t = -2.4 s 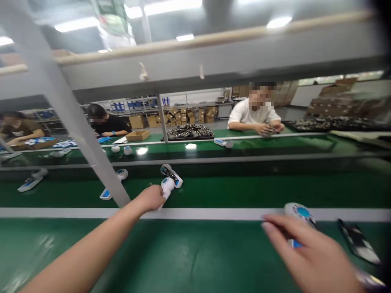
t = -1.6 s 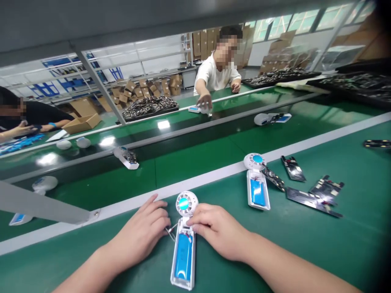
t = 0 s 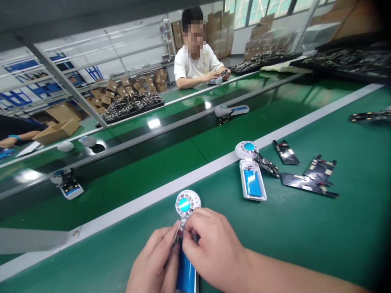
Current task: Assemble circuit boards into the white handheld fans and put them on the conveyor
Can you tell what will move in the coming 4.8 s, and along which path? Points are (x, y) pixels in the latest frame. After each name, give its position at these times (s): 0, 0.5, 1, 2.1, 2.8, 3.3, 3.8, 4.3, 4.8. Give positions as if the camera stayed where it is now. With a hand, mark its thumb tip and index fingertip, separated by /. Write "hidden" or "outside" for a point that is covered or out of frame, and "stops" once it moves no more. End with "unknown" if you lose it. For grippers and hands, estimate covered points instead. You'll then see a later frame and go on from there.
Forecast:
white handheld fan with blue battery: (187, 243) (188, 220) (65, 192) stops
white handheld fan with blue battery: (250, 170) (250, 170) (253, 171) (207, 221) (210, 223) (210, 222) (208, 223) (98, 170) (5, 203)
white handheld fan with blue battery: (231, 111) (231, 111) (231, 111) (231, 111) (231, 111) (231, 111) (231, 111) (231, 111) (211, 147)
right hand: (190, 230)/(195, 242) (192, 211)/(195, 208) (257, 174)/(266, 178) (216, 211)/(212, 217) (208, 213)/(208, 227) (211, 215)/(209, 227) (206, 217)/(205, 229) (211, 199)/(202, 193) (206, 203)/(197, 197)

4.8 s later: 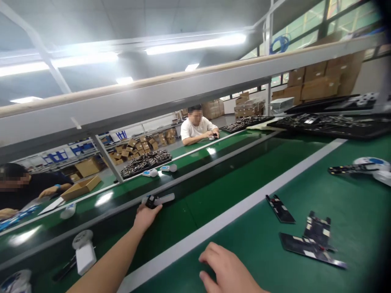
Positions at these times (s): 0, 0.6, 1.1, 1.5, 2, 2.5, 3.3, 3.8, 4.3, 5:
white handheld fan with blue battery: (184, 213) (175, 269) (189, 284) (189, 283) (194, 287) (199, 281) (204, 282) (146, 266) (96, 252) (96, 252)
white handheld fan with blue battery: (378, 171) (378, 171) (378, 171) (378, 171) (378, 171) (378, 171) (378, 171) (383, 179) (302, 184) outside
right hand: (208, 274)/(198, 265) (203, 260)/(198, 261) (207, 267)/(206, 275) (206, 273)/(203, 279) (209, 286)/(207, 291) (211, 285)/(213, 292) (201, 287)/outside (335, 173)/(345, 168) (309, 195)/(307, 186) outside/(230, 285)

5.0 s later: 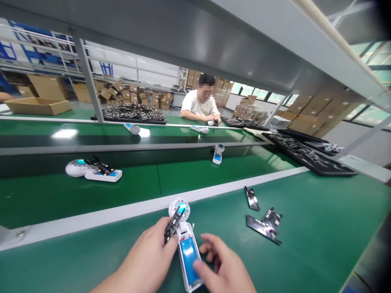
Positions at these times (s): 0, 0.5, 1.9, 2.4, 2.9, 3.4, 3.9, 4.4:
white handheld fan with blue battery: (186, 244) (187, 241) (192, 240) (161, 159) (145, 153) stops
white handheld fan with blue battery: (218, 154) (218, 154) (218, 154) (218, 154) (210, 162) (217, 225) (242, 221) (237, 226)
left hand: (175, 233)/(178, 227) (173, 229)/(182, 219) (174, 235)/(192, 223) (148, 153)/(140, 144) (182, 172)/(178, 169) (182, 262)/(179, 244) (167, 205)/(183, 193) (179, 229)/(181, 222)
right hand: (199, 261)/(199, 237) (190, 222)/(185, 228) (186, 230)/(189, 238) (193, 213)/(191, 209) (203, 203)/(197, 203) (190, 220)/(185, 223) (189, 219)/(184, 221) (188, 225)/(186, 229)

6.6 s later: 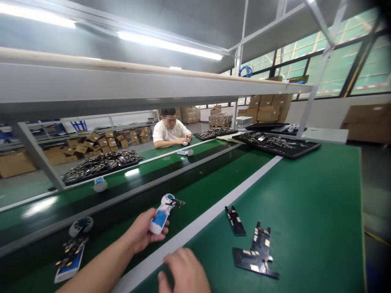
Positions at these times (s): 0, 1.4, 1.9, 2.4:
white handheld fan with blue battery: (162, 213) (155, 282) outside outside
left hand: (164, 210)/(167, 212) outside/(151, 286) outside/(143, 287) outside/(144, 285)

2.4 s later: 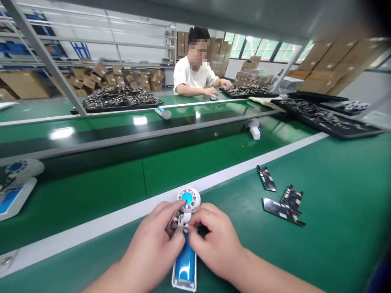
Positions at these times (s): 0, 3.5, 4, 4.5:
white handheld fan with blue battery: (186, 238) (24, 186) stops
white handheld fan with blue battery: (254, 129) hidden (184, 216) (177, 220)

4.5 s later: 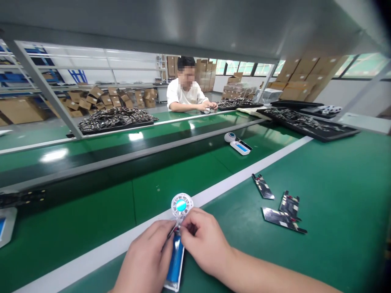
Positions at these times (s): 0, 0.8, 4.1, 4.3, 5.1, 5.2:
white handheld fan with blue battery: (178, 242) (179, 239) (13, 222) stops
white handheld fan with blue battery: (237, 144) (237, 144) hidden (162, 240) (171, 240) (174, 242)

